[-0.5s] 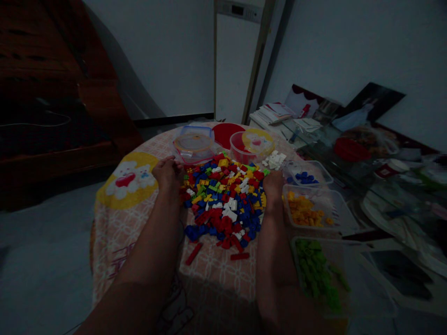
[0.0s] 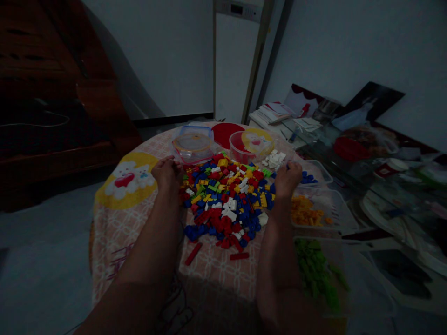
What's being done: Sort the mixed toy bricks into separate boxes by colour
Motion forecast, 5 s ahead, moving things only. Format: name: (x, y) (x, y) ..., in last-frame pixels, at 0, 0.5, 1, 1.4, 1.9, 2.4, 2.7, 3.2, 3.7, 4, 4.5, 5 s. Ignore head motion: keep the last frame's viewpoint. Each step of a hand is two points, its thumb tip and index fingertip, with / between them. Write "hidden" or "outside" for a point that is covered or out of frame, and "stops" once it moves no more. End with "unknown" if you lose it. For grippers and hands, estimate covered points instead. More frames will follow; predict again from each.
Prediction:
right hand: (285, 168)/(283, 162) (277, 168)/(273, 165) (267, 175)/(265, 174) (266, 175)/(265, 176) (268, 176)/(266, 177) (277, 167)/(277, 162) (284, 168)/(285, 161) (265, 178)/(261, 181) (260, 180)/(257, 176) (267, 172)/(263, 169) (298, 169)/(307, 164) (271, 168)/(266, 168)

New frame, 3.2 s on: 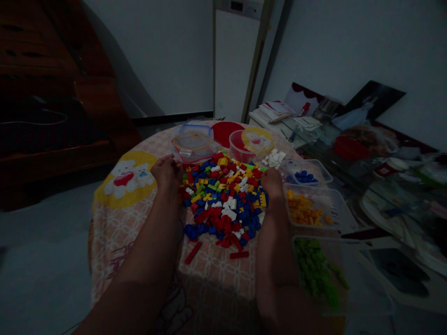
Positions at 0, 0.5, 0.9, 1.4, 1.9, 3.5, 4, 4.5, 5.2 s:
right hand: (265, 177)/(261, 180) (260, 179)/(257, 175) (267, 172)/(263, 168) (298, 168)/(307, 163) (271, 168)/(266, 168) (284, 170)/(283, 161) (271, 170)/(267, 167) (260, 182)/(255, 177) (263, 180)/(256, 177)

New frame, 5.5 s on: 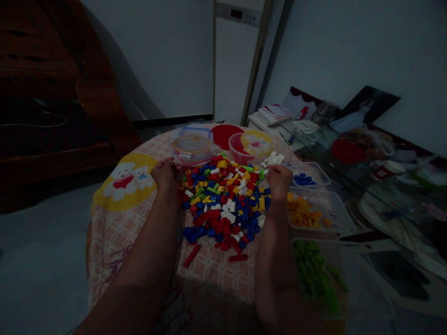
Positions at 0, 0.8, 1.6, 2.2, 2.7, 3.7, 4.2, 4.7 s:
right hand: (269, 171)/(265, 167) (263, 171)/(259, 168) (259, 177)/(254, 176) (259, 180)/(254, 181) (270, 170)/(271, 163) (242, 184)/(246, 188) (246, 183)/(248, 186) (254, 168)/(256, 167)

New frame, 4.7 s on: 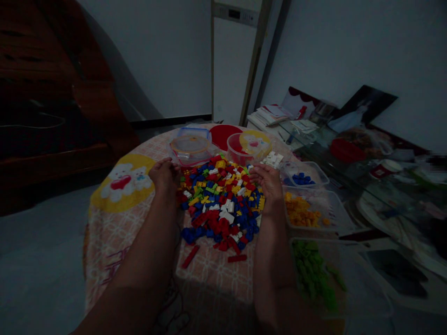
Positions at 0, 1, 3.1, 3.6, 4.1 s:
right hand: (252, 168)/(255, 167) (248, 170)/(248, 168) (265, 166)/(268, 155) (248, 178)/(243, 180) (241, 184)/(237, 183)

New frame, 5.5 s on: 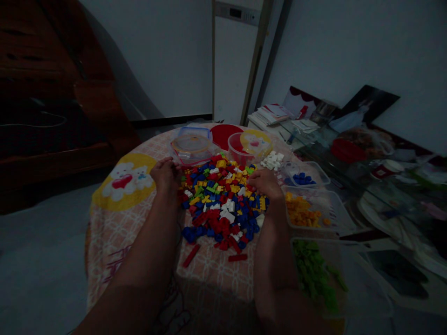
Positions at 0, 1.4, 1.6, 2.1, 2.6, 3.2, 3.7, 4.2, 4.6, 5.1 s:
small red brick: hidden hidden hidden hidden (249, 166) (249, 150) (243, 151) stops
right hand: (247, 182)/(248, 184) (274, 161)/(276, 159) (273, 160)/(277, 156) (254, 174)/(252, 175) (250, 170)/(249, 172) (252, 152)/(250, 148) (241, 158)/(237, 158) (229, 174)/(225, 170) (231, 168)/(228, 167) (253, 151)/(255, 143)

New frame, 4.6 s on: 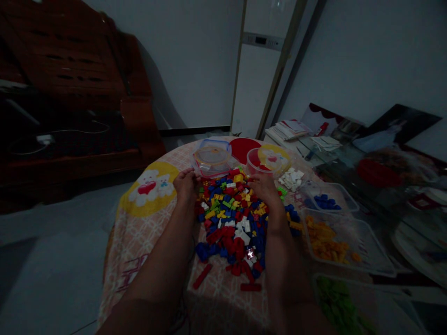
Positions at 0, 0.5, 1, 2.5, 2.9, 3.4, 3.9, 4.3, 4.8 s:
small red brick: hidden hidden hidden hidden hidden (259, 178) (269, 172) hidden hidden
right hand: (249, 183)/(246, 182) (274, 168)/(276, 160) (262, 182)/(258, 185) (251, 186)/(247, 187) (251, 191)/(248, 189) (259, 179)/(259, 179) (271, 172)/(270, 169) (254, 180)/(253, 180) (242, 190)/(242, 192)

